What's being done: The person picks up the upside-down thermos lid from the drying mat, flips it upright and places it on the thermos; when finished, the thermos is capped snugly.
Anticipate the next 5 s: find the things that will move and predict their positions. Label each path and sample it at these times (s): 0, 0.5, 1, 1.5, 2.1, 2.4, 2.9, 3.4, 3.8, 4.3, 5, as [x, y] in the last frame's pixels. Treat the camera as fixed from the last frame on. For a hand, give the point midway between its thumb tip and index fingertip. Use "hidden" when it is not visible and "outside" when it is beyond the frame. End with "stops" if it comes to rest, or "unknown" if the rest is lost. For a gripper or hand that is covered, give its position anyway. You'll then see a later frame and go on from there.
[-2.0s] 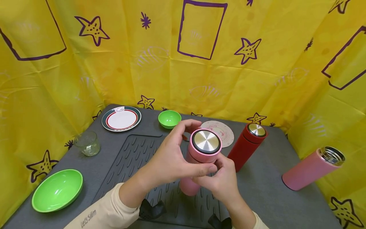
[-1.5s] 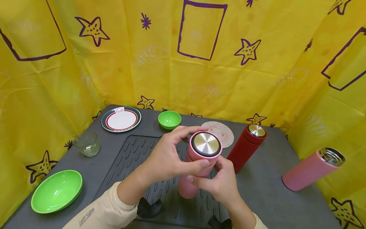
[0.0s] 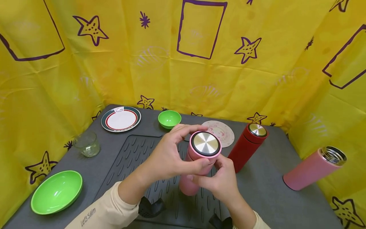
pink thermos bottle: [195, 172] [195, 171] [194, 171] [196, 172] [195, 169] [195, 171] [192, 172] [194, 170] [193, 173] [205, 179] [280, 174]
pink thermos lid with steel top: [204, 147] [204, 145] [203, 144] [203, 146] [201, 146] [202, 146] [201, 146] [202, 146] [201, 148] [214, 157] [303, 158]
left hand: [206, 147] [205, 146] [201, 143] [204, 147] [203, 147] [203, 147] [202, 146] [204, 149] [202, 152] [206, 154] [184, 142]
right hand: [193, 164] [192, 162] [191, 163] [193, 163] [190, 163] [191, 163] [189, 164] [191, 163] [190, 166] [203, 172] [282, 170]

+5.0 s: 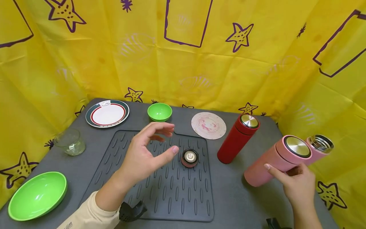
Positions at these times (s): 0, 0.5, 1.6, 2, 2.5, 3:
pink thermos bottle: [271, 165] [265, 147] [263, 146] stops
pink thermos lid with steel top: [294, 149] [285, 131] [282, 128] stops
pink thermos lid with steel top: [190, 158] [190, 158] [190, 156] [190, 156] [190, 154] [197, 150]
left hand: [173, 139] [172, 139] [190, 154] [188, 159] [188, 158] [196, 151]
right hand: [273, 162] [267, 142] [272, 141] [290, 166] [262, 161] [205, 152]

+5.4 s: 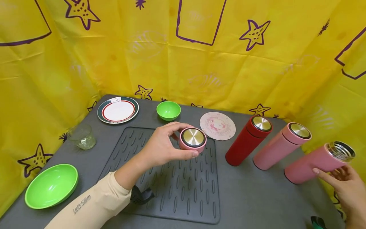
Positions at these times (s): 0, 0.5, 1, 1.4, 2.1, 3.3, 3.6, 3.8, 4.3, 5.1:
pink thermos bottle: [317, 164] [320, 167] [313, 182] [238, 174] [200, 167] stops
pink thermos lid with steel top: [193, 140] [190, 137] [192, 135] [201, 136] [209, 138] stops
left hand: [194, 143] [191, 140] [194, 138] [203, 139] [212, 140] [209, 141] [210, 139] [212, 141] [214, 138] [213, 141]
right hand: [324, 162] [324, 163] [306, 184] [240, 176] [199, 163] stops

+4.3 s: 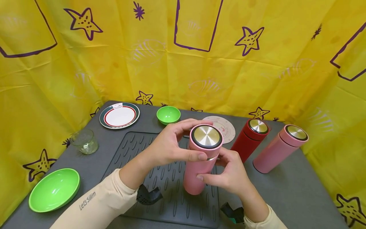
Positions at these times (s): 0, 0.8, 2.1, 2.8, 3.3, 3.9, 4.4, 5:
left hand: [208, 139] [207, 142] [202, 143] [203, 138] [205, 138] [197, 136] [203, 142] [205, 138]

